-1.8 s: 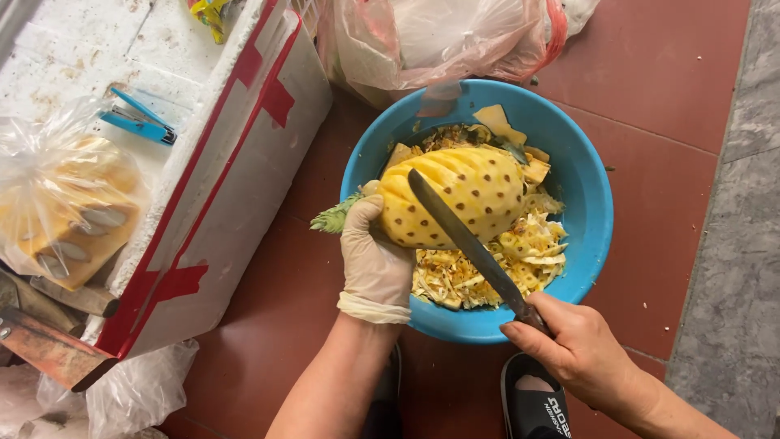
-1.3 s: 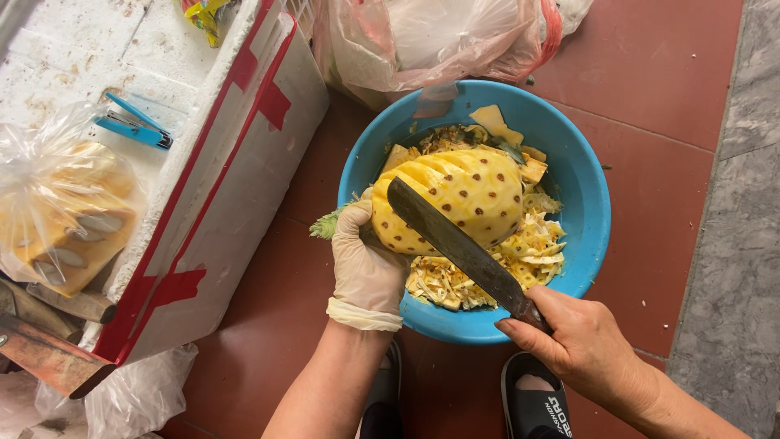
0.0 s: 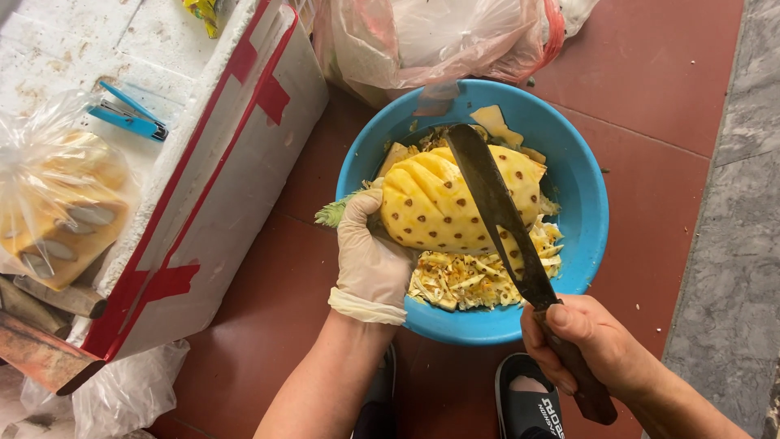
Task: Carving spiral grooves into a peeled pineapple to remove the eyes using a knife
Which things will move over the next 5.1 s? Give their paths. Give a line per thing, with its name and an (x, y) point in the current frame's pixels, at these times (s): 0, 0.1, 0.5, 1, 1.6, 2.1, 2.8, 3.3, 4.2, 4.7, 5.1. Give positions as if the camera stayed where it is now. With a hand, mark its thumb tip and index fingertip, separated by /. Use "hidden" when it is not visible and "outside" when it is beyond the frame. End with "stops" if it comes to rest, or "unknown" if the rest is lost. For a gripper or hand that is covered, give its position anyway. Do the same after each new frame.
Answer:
peeled yellow pineapple: (456, 201) (454, 200) (457, 203) (471, 208) (451, 205) (445, 205) (465, 208) (468, 210) (452, 199) (457, 209) (458, 208)
long knife with wooden handle: (529, 273) (525, 271) (527, 273) (525, 266) (553, 273) (511, 278) (510, 269) (506, 271) (541, 268) (528, 264) (530, 265)
left hand: (380, 197)/(378, 181) (381, 198)/(378, 178) (381, 198)/(386, 173) (394, 206)/(395, 198) (381, 206)/(376, 195) (371, 207)/(369, 197) (387, 212)/(387, 179) (390, 211)/(392, 182) (381, 201)/(382, 179) (384, 208)/(387, 190) (382, 208)/(383, 191)
right hand: (549, 308)/(541, 350) (544, 308)/(539, 348) (543, 308)/(539, 351) (544, 302)/(534, 342) (559, 318)/(562, 337) (527, 328)/(557, 338) (515, 312)/(550, 333) (516, 319)/(549, 331) (560, 306)/(548, 344) (545, 301)/(535, 340) (549, 303)/(540, 342)

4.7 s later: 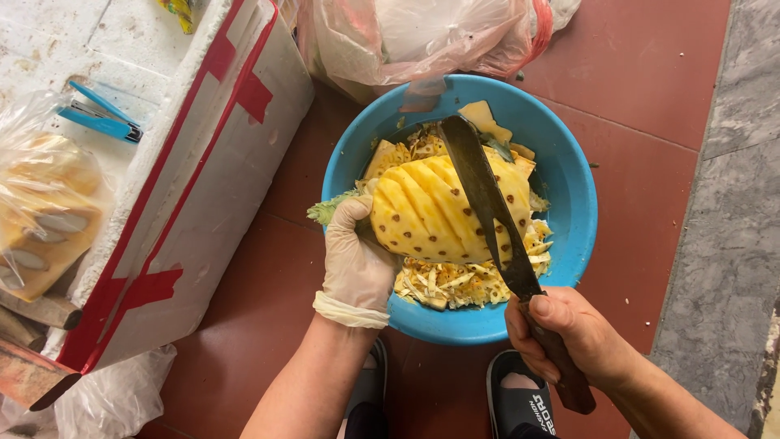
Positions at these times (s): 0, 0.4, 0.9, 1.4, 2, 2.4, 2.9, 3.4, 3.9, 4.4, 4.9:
peeled yellow pineapple: (444, 207) (445, 207) (439, 207) (402, 187) (418, 197) (418, 196) (425, 199) (444, 208) (430, 205) (439, 214) (442, 215)
long knife with wooden handle: (516, 262) (518, 264) (547, 248) (513, 293) (506, 278) (505, 276) (498, 271) (532, 274) (533, 268) (527, 267) (520, 255)
left hand: (369, 208)/(372, 189) (367, 208)/(368, 190) (377, 207)/(372, 197) (339, 195)/(332, 179) (347, 202)/(344, 190) (349, 201)/(347, 187) (349, 207)/(350, 195) (371, 209)/(369, 195) (362, 206)/(360, 192) (368, 214)/(365, 209) (368, 213)/(374, 197)
right hand: (533, 301)/(524, 339) (536, 302)/(528, 341) (567, 291)/(550, 330) (523, 324)/(548, 354) (517, 322)/(546, 334) (518, 321)/(550, 331) (510, 319)/(540, 329) (530, 321)/(535, 338) (551, 308)/(543, 341) (546, 308)/(536, 342) (535, 294)/(528, 331)

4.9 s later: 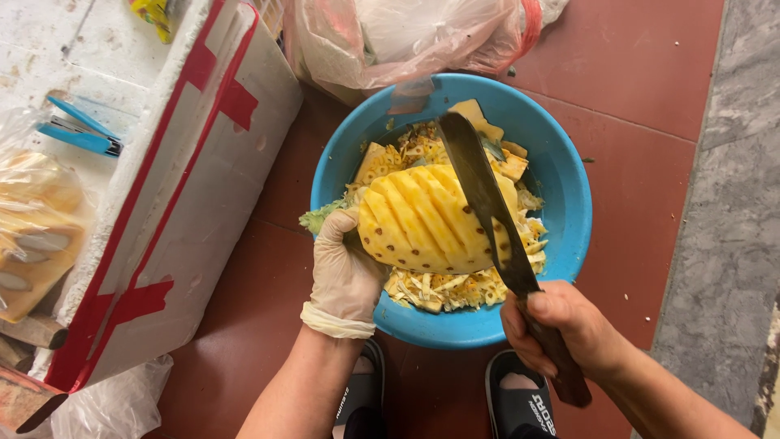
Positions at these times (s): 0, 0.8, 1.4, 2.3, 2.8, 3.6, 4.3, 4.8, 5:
peeled yellow pineapple: (433, 218) (408, 211) (410, 216) (427, 216) (417, 219) (419, 221) (428, 217) (424, 221) (424, 223)
long knife with wooden handle: (512, 257) (508, 282) (505, 282) (509, 269) (535, 279) (528, 279) (528, 261) (521, 271) (522, 271)
left hand: (357, 218)/(363, 202) (337, 216)/(335, 200) (343, 221)/(341, 206) (353, 224)/(348, 193) (352, 217)/(356, 197) (354, 218)/(365, 193) (353, 217)/(354, 197) (347, 226)/(355, 217) (347, 228)/(349, 208)
right hand: (528, 298)/(522, 334) (520, 327)/(554, 341) (516, 328)/(551, 342) (519, 318)/(536, 344) (561, 325)/(553, 355) (547, 324)/(547, 355) (547, 303)/(542, 336) (544, 311)/(531, 348) (543, 313)/(531, 350)

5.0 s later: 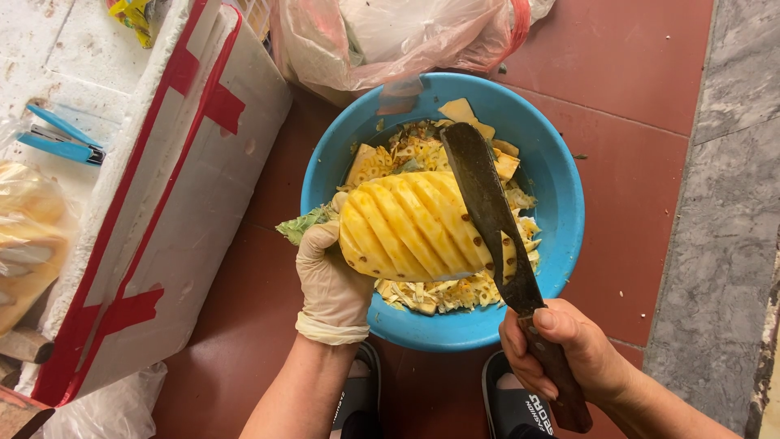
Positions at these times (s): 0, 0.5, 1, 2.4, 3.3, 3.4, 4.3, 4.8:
peeled yellow pineapple: (414, 226) (431, 234) (398, 219) (450, 205) (427, 223) (427, 224) (444, 229) (449, 224)
long knife with wooden handle: (513, 273) (519, 261) (532, 253) (532, 268) (452, 281) (451, 279) (453, 277) (462, 272)
left hand: (336, 232)/(339, 212) (356, 234)/(358, 237) (330, 227)/(328, 206) (381, 226)/(390, 199) (386, 227)/(376, 215) (385, 227)/(374, 210) (404, 231)/(382, 186) (424, 241)/(405, 223)
right hand: (534, 315)/(524, 352) (533, 284)/(532, 331) (535, 272)/(526, 304) (535, 312)/(553, 319) (470, 331)/(499, 338) (471, 330)/(500, 337) (474, 329)/(508, 335) (475, 323)/(500, 336)

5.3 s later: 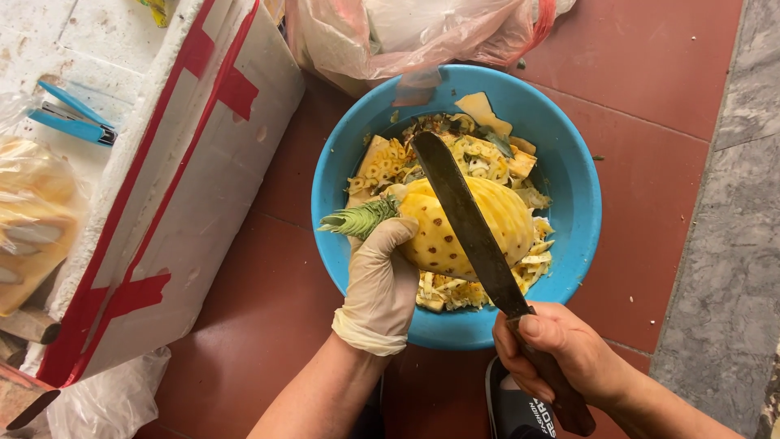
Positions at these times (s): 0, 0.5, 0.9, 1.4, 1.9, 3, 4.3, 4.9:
peeled yellow pineapple: (458, 227) (468, 232) (458, 235) (442, 216) (449, 217) (451, 218) (468, 234) (430, 209)
long knife with wooden handle: (498, 280) (496, 276) (516, 263) (465, 283) (465, 281) (517, 274) (511, 273) (467, 280)
left hand: (409, 225)/(379, 197) (427, 235)/(386, 185) (450, 250)/(425, 209) (376, 222)/(373, 217) (386, 232)/(391, 209) (383, 227)/(379, 218) (427, 244)/(408, 232) (359, 223)/(352, 198)
right hand: (521, 320)/(519, 358) (517, 316)/(515, 353) (534, 306)/(525, 343) (482, 338)/(516, 348) (485, 340)/(515, 349) (538, 317)/(527, 354) (531, 307)/(520, 350) (483, 333)/(519, 343)

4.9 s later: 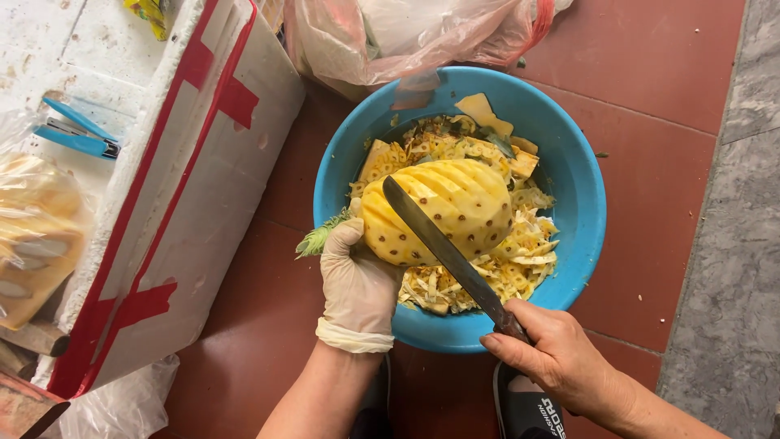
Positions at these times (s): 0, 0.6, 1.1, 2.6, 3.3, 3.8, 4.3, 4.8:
peeled yellow pineapple: (433, 212) (446, 220) (460, 220) (444, 220) (463, 232) (430, 211) stops
long knife with wooden handle: (472, 282) (470, 275) (482, 271) (513, 291) (502, 257) (500, 295) (496, 290) (498, 288)
left hand: (362, 227)/(354, 203) (373, 236)/(371, 206) (383, 232)/(374, 225) (370, 226)/(375, 206) (394, 235)/(395, 220) (361, 220)/(360, 201) (357, 223)/(369, 200) (363, 221)/(380, 194)
right hand: (489, 335)/(526, 345) (485, 328)/(518, 340) (491, 327)/(526, 344) (530, 331)/(526, 363) (520, 294)/(511, 333) (514, 350)/(544, 358) (508, 339)/(537, 345) (513, 336)/(542, 342)

